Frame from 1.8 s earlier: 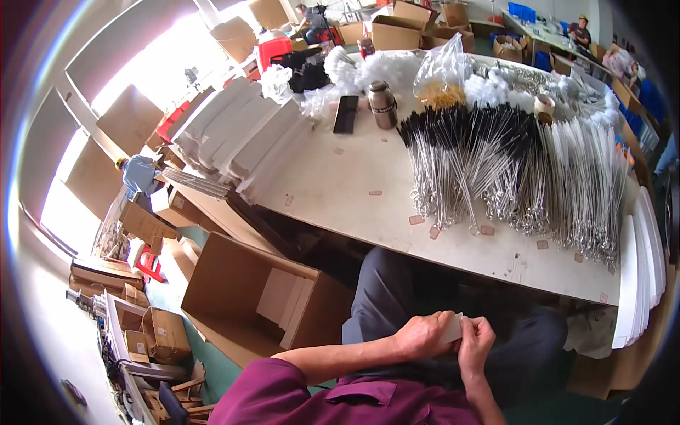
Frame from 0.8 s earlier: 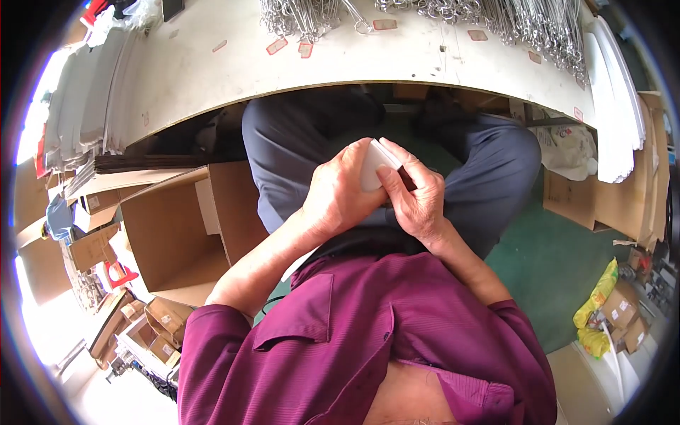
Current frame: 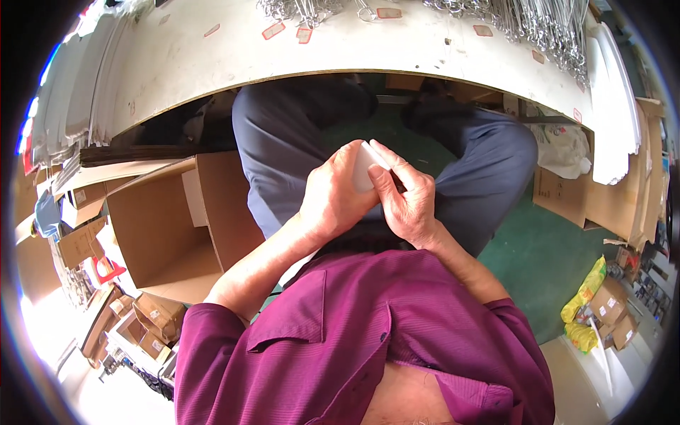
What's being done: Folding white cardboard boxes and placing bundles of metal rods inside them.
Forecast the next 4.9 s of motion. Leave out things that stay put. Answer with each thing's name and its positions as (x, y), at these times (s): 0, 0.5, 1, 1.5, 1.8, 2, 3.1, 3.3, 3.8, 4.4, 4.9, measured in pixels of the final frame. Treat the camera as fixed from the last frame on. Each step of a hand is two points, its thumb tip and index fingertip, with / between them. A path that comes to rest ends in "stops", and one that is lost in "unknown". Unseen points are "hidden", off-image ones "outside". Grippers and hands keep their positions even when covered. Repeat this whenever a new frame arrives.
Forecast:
long white cardboard box: (365, 173) (369, 174) (269, 120) (123, 81) (113, 81) (110, 88) stops
long white cardboard box: hidden hidden hidden hidden hidden hidden (600, 102) (600, 102) (610, 111) (367, 58) (329, 87)
left hand: (381, 179)/(362, 148) (387, 180)/(369, 148) (271, 145)/(263, 133) (131, 103)/(126, 104) (120, 106)/(117, 102) (121, 101)/(114, 93) (200, 73)/(191, 58) (215, 63)/(207, 51) (224, 58)/(216, 48) (393, 133)/(410, 69) (393, 118)/(416, 68)
right hand: (371, 170)/(373, 144) (379, 162)/(376, 134) (431, 71)/(424, 57) (419, 45)/(421, 43) (423, 44)/(426, 43) (425, 46)/(428, 44) (588, 134)/(608, 133) (587, 157)/(610, 151) (603, 162)/(625, 162) (459, 132)/(471, 75) (443, 137)/(448, 75)

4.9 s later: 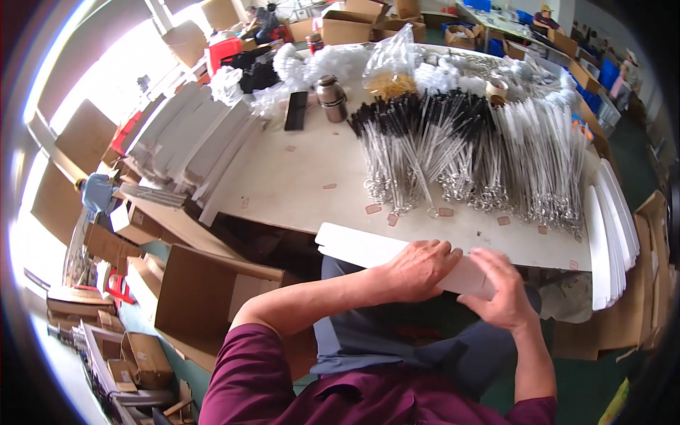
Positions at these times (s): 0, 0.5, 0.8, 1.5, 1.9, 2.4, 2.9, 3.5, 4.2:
long white cardboard box: (402, 258) (392, 265) (397, 263) (405, 273) (390, 276) (377, 275) (377, 271) (381, 271) (396, 269)
left hand: (437, 284)/(455, 252) (433, 279)/(428, 241) (426, 280)/(420, 241) (420, 289)/(420, 248) (417, 287)/(422, 249) (418, 283)/(428, 254) (421, 288)/(430, 254) (418, 292)/(432, 264) (442, 288)/(447, 260)
right hand: (465, 297)/(473, 258) outside outside outside/(508, 423) (494, 275)/(495, 269) (447, 287)/(463, 265) (452, 278)/(455, 267) (457, 276)/(448, 282) (455, 290)/(458, 258)

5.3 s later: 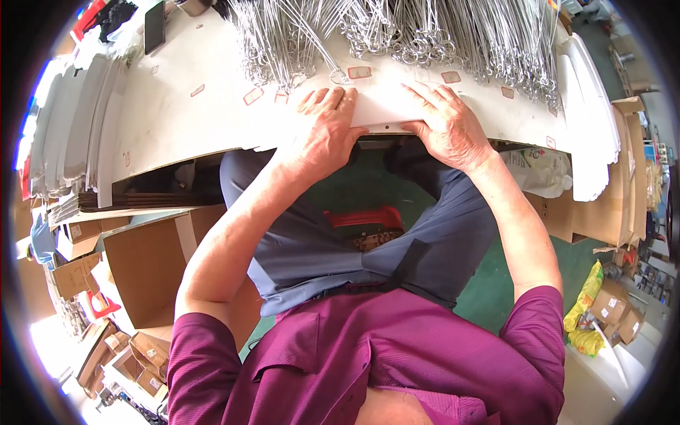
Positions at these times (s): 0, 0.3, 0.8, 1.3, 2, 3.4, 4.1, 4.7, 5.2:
long white cardboard box: (361, 109) (359, 119) (358, 118) (357, 165) (355, 197) (363, 212) (356, 209) (352, 214) (353, 217)
left hand: (358, 128)/(353, 90) (362, 143)/(352, 101) (299, 154)/(288, 114) (373, 185)/(360, 136) (365, 213)/(363, 161) (372, 220)/(358, 190) (369, 217)/(351, 181) (368, 227)/(352, 191) (367, 225)/(353, 194)
right hand: (410, 123)/(405, 88) (406, 140)/(403, 98) (426, 134)/(433, 92) (400, 169)/(388, 145) (384, 193)/(378, 194) (377, 191)/(378, 196) (367, 211)/(367, 184) (357, 221)/(361, 188) (356, 223)/(358, 188)

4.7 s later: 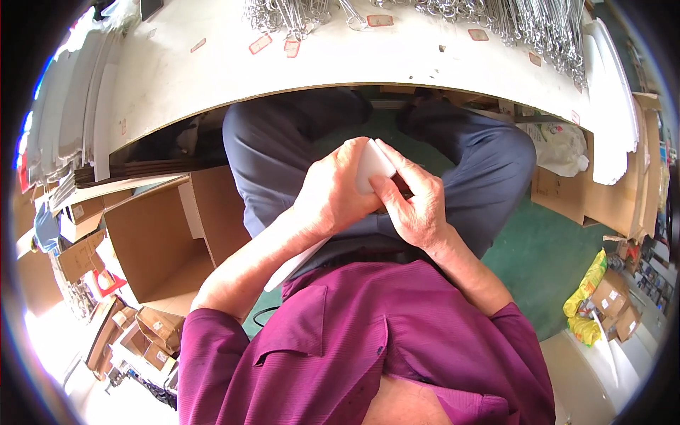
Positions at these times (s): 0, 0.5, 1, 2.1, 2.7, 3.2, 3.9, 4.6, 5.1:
long white cardboard box: (368, 172) (368, 175) (338, 192) (191, 80) stops
bundle of black-bristled wire brushes: hidden hidden hidden outside (322, 6) (325, 1) (537, 28) (549, 61) (547, 59)
left hand: (384, 188)/(367, 147) (384, 185)/(369, 151) (381, 190)/(360, 143) (315, 52)/(307, 48) (339, 49)/(352, 69) (349, 83)/(363, 95) (442, 110)/(441, 121) (491, 47)/(483, 34) (475, 41)/(476, 39)
right hand: (373, 180)/(379, 144) (373, 182)/(375, 143) (397, 149)/(393, 121) (362, 33)/(365, 32) (354, 69)/(349, 57) (335, 8)/(313, 21) (531, 36)/(506, 32) (541, 68)/(520, 70) (538, 67)/(519, 71)

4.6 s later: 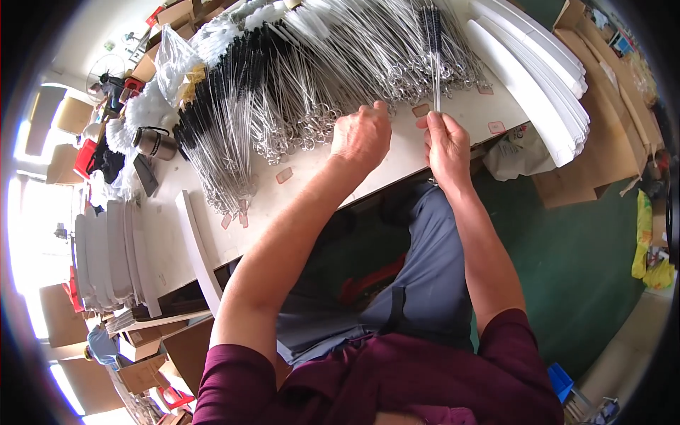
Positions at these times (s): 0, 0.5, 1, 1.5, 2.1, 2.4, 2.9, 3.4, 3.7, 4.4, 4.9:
bundle of black-bristled wire brushes: (437, 98) (434, 98) (432, 96) (430, 97) (373, 65) (379, 64) (294, 144) (308, 199) (312, 207) (327, 218) (316, 233)
bundle of white-bristled wire brushes: hidden (342, 89) (329, 80) (319, 60) (249, 2) (217, 47) (254, 196) (296, 212) (298, 214) (312, 224) (317, 235)
left hand: (388, 126)/(375, 120) (371, 132)/(371, 130) (386, 130)/(374, 127) (371, 87)/(370, 98) outside unknown
right hand: (432, 113)/(419, 129) (429, 114)/(418, 131) (428, 114)/(416, 129) (426, 114)/(418, 130) (369, 63)/(359, 75) (376, 65)/(365, 76) (295, 132)/(284, 165) (324, 216)/(315, 231) (330, 225)/(320, 240) (342, 237)/(340, 247) (339, 253)/(337, 260)

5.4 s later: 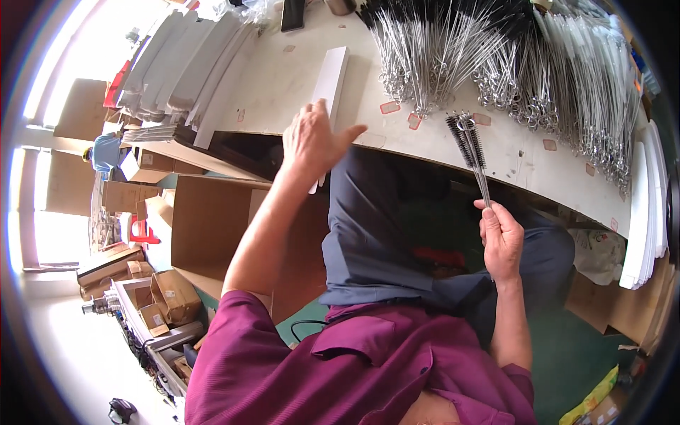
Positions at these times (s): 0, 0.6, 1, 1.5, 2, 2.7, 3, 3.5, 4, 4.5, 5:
long white cardboard box: (325, 112) (316, 113) (322, 108) (320, 110) (367, 142) (377, 220) (379, 223) (384, 232) (383, 232) (378, 237) (388, 238)
bundle of black-bristled wire brushes: (484, 193) (455, 201) (427, 220) (426, 209) (440, 215) (461, 224) (466, 223) (455, 226) (453, 217) (447, 219) (442, 217)
bundle of white-bristled wire brushes: (483, 193) (456, 201) (429, 220) (432, 214) (445, 220) (464, 230) (471, 229) (456, 232) (457, 229) (452, 235) (446, 229)
left hand: (360, 130)/(319, 103) (317, 124)/(327, 121) (347, 108)/(353, 101) (346, 110)/(357, 101) (408, 156)/(426, 158) (413, 234)/(414, 212) (418, 234)/(417, 208) (423, 240)/(422, 216) (419, 238)/(419, 214) (418, 243)/(417, 219) (426, 254)/(429, 211)
right hand: (486, 209)/(476, 204) (464, 220)/(454, 216) (446, 244)/(437, 241) (449, 236)/(441, 235) (421, 218)/(441, 181) (445, 243)/(461, 194) (490, 204)/(489, 205) (471, 204)/(468, 188) (469, 209)/(464, 211) (459, 216)/(455, 215) (458, 223)/(471, 193)

